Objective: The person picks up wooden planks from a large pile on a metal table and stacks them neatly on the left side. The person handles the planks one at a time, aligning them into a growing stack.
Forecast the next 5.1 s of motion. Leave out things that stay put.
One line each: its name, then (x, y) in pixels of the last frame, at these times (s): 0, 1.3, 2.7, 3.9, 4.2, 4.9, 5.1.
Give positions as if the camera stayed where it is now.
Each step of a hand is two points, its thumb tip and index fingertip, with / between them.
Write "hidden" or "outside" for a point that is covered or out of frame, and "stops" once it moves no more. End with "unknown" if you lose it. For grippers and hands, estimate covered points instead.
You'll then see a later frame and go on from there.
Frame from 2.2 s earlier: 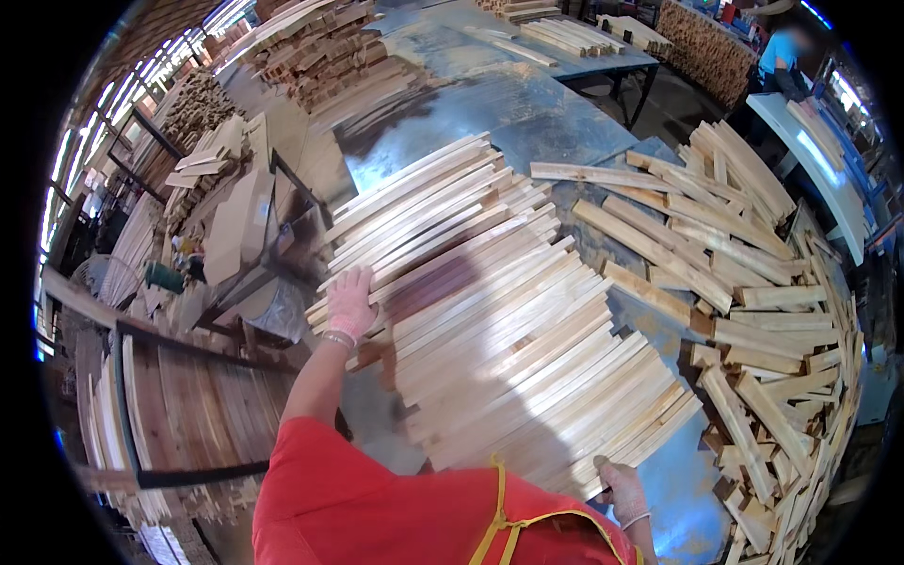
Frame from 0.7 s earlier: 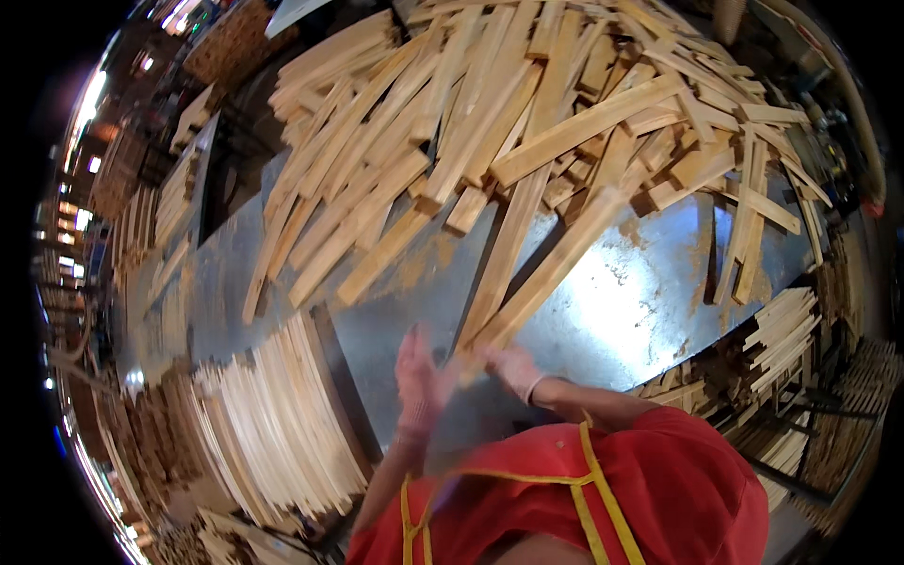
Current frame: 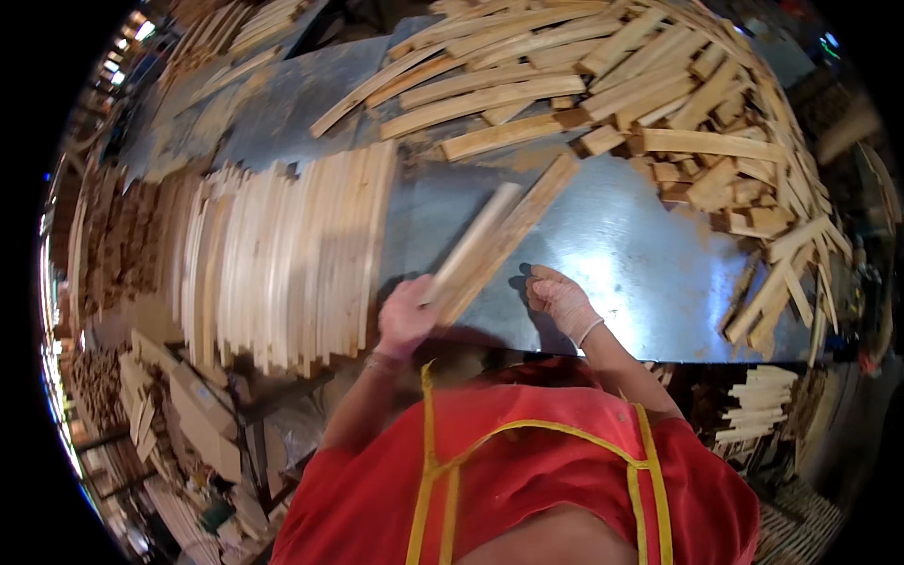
pale wooden plank: (473, 240) (377, 276) hidden hidden hidden hidden hidden
light wooden plank: hidden hidden hidden (739, 240) (727, 302) (576, 299) (520, 298)
left hand: (434, 299)/(430, 278) (490, 325)/(477, 291) (492, 196)/(500, 185) (717, 286)/(709, 265) (671, 351)/(668, 342) (416, 340)/(400, 317) (474, 312)/(463, 286)
right hand: (536, 285)/(531, 269) (483, 358)/(481, 349) (496, 289)/(529, 230) (752, 392)/(752, 396) (834, 406)/(843, 390) unknown

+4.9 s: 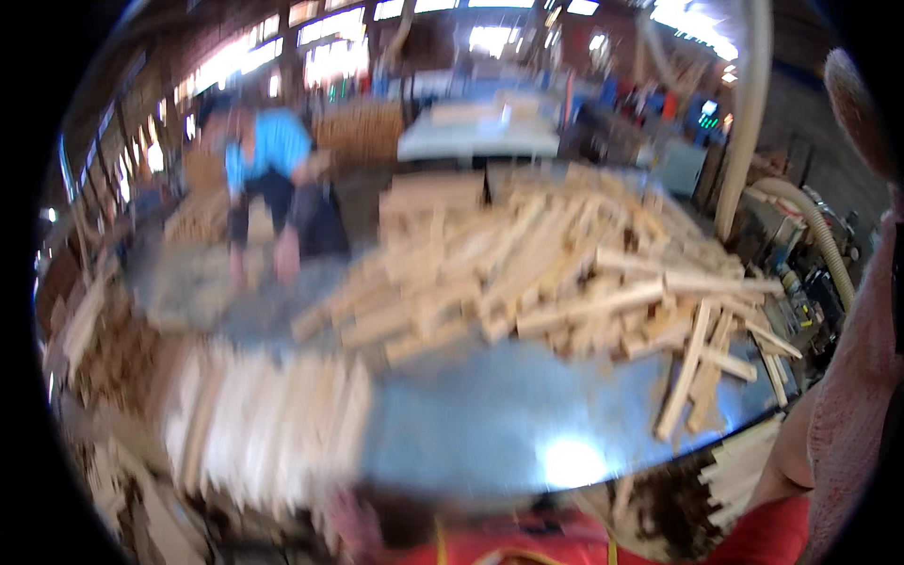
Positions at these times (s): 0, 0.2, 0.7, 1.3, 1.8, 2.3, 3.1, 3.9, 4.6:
light wooden plank: (486, 451) (442, 459) (343, 466) (343, 466) (343, 466) hidden hidden hidden hidden
bunch of wooden planks: hidden hidden hidden (538, 298) (489, 389) (463, 421) (451, 419) (456, 421) (390, 428)
narrow wooden plank: hidden hidden hidden hidden hidden hidden (410, 413) (364, 465) (364, 465)
yellowish wooden plank: hidden hidden hidden hidden hidden hidden (465, 399) (479, 401) (449, 408)
left hand: (370, 505)/(355, 485) (415, 481)/(403, 461) (497, 426)/(490, 401) (525, 358)/(510, 342) (475, 471)/(465, 456) (363, 504)/(338, 483) (426, 450)/(415, 439) (425, 463)/(407, 450) (409, 497)/(391, 476)
right hand: (670, 313)/(672, 222) (689, 272)/(693, 196) (597, 247)/(599, 216) (554, 302)/(569, 292) (517, 412)/(521, 392) (481, 431)/(478, 426) (462, 429)/(464, 417) (471, 416)/(488, 403) (404, 485)/(416, 474)

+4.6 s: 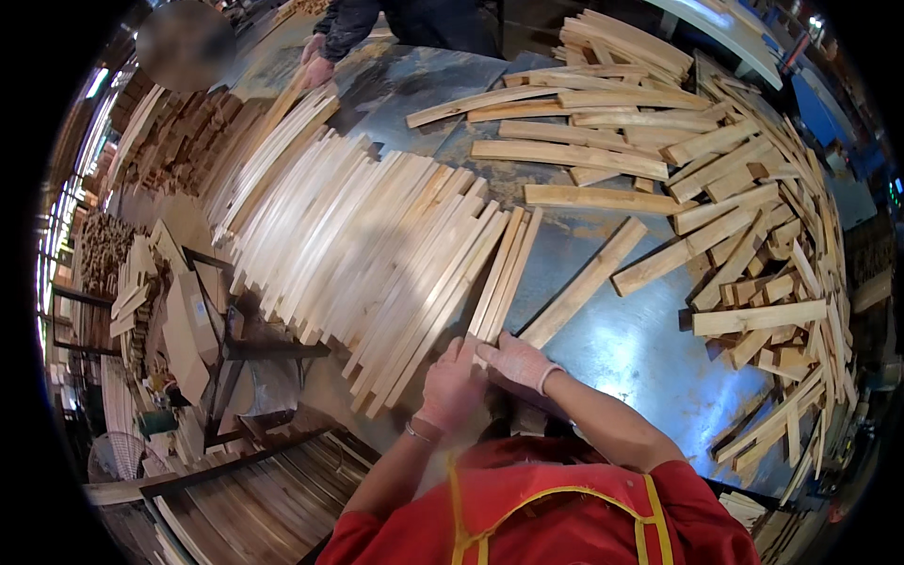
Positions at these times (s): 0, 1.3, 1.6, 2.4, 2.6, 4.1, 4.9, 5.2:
bunch of wooden planks: (504, 280) (477, 297) (477, 297) hidden hidden hidden hidden hidden
yellowish wooden plank: (582, 285) (486, 261) (409, 322) (382, 296) stops
short pale wooden plank: (681, 251) (681, 251) (681, 251) (645, 319) (645, 310) hidden hidden hidden
long wooden plank: hidden hidden hidden hidden hidden (710, 348) (664, 334) (542, 329)
left hand: (482, 375)/(474, 340) (438, 353)/(427, 316) (392, 340)/(396, 327) (523, 385)/(524, 337) (518, 374)/(521, 340) (570, 374)/(580, 330) (597, 407)/(599, 370) (499, 444)/(503, 417)
right hand: (482, 353)/(500, 338) (490, 337)/(500, 298) (545, 309)/(544, 264) (766, 312)/(784, 331) (756, 307)/(768, 329) (734, 332)/(728, 329) (660, 370)/(651, 348) (525, 367)/(535, 352)

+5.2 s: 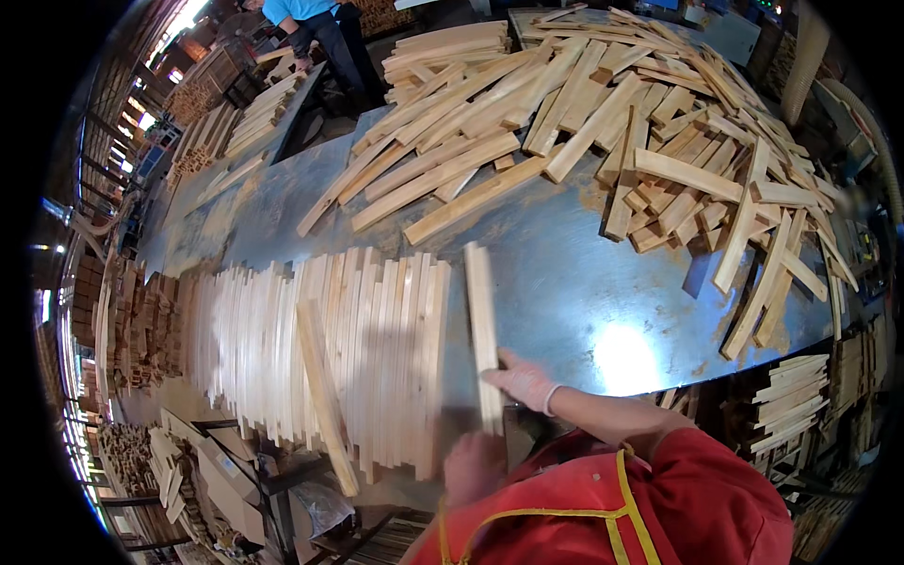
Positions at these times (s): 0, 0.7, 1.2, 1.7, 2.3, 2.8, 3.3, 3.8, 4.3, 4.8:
short wooden plank: (742, 215) (737, 215) (624, 278) (517, 303) (473, 321) hidden hidden hidden hidden hidden
beige wooden plank: (692, 175) (692, 175) (715, 189) (650, 290) (674, 339) (674, 339) (674, 339) (674, 339) (668, 347) (558, 282)
golden brown wooden plank: hidden hidden hidden (757, 216) (757, 216) (746, 234) (716, 278) (417, 316) (332, 368) (347, 388)
pale wooden plank: hidden hidden hidden (766, 248) (766, 248) (766, 248) (780, 243) (561, 327) (475, 354) hidden
left hand: (503, 452)/(493, 428) (576, 398)/(570, 363) (589, 363)/(581, 320) (543, 392)/(536, 370) (463, 405)/(446, 388) (573, 357)/(562, 319) (656, 340)/(646, 309) (435, 407)/(407, 394) (359, 431)/(335, 420) (530, 364)/(520, 343)
right hand: (484, 376)/(495, 358) (720, 264)/(733, 261) (724, 204)/(732, 174) (616, 296)/(623, 285) (647, 293)/(647, 284) (695, 286)/(694, 288) (750, 251)/(750, 254) (563, 360)/(570, 342) (621, 364)/(624, 323) (573, 296)/(580, 284)

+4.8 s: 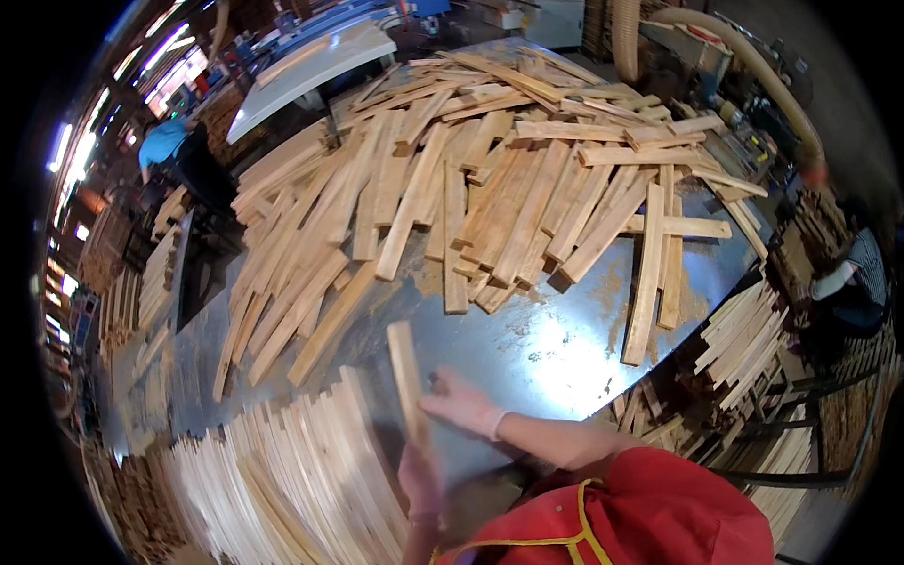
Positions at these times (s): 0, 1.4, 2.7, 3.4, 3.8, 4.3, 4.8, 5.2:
long pale wooden plank: hidden (574, 354) (467, 313) (435, 427) (402, 451) (397, 439) hidden hidden
thin tan wooden plank: hidden (528, 318) (528, 318) (460, 431) (404, 447) (402, 430) (393, 428) (294, 497)
tan wooden plank: hidden hidden (550, 264) (504, 360) (508, 370) (407, 422) (400, 431) (428, 455)
left hand: (434, 457)/(418, 441) (493, 466)/(473, 434) (481, 396)/(453, 374) (488, 490)/(464, 463) (451, 502)/(414, 491) (453, 489)/(418, 477) (427, 477)/(406, 472) (296, 510)/(300, 510)
right hand: (430, 394)/(442, 373) (557, 399)/(562, 380) (543, 225)/(555, 194) (470, 437)/(455, 405) (477, 409)/(462, 373) (444, 464)/(436, 436) (359, 370)/(357, 363) (440, 489)/(442, 453)

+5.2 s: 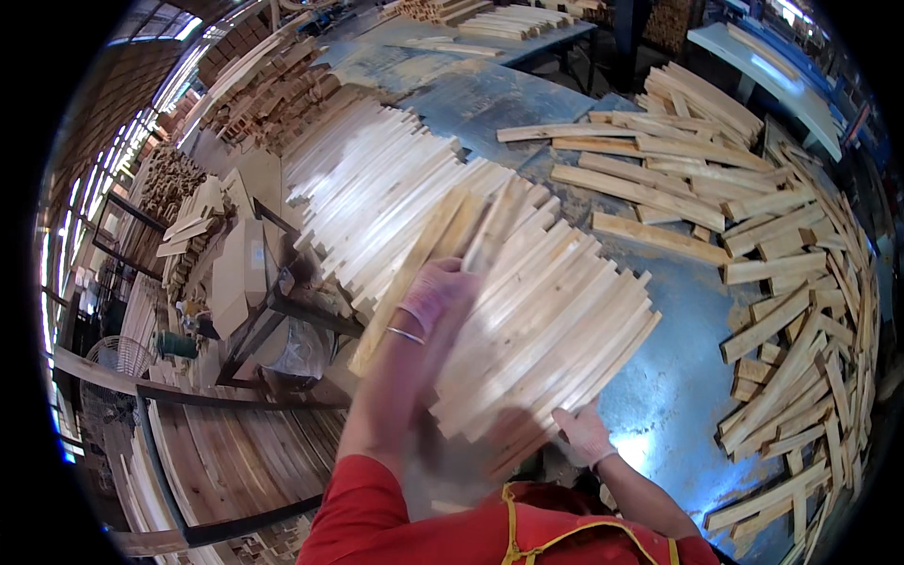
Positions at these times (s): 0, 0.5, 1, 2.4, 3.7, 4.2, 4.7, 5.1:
golden brown wooden plank: (435, 266) (432, 290) (442, 278) hidden hidden hidden hidden hidden
thin tan wooden plank: (477, 268) (468, 279) (480, 259) (537, 287) hidden hidden hidden hidden
tan wooden plank: (586, 388) (595, 392) (607, 384) hidden hidden hidden hidden hidden
light wooden plank: hidden hidden hidden hidden (771, 381) (668, 384) (600, 363) hidden
narrow wooden plank: hidden hidden hidden hidden (795, 441) (687, 427) (616, 368) hidden
left hand: (474, 281)/(473, 283) (468, 299)/(448, 281) (473, 300)/(446, 290) (525, 342)/(516, 316) (662, 477)/(685, 448) (652, 463)/(652, 434) (569, 456)/(577, 426) (663, 458)/(672, 423)
right hand: (557, 416)/(587, 398) (575, 409)/(598, 385) (581, 404)/(591, 385) (559, 401)/(567, 385) (776, 453)/(789, 456) (645, 482)/(655, 459) (555, 436)/(571, 423) (779, 411)/(788, 411)

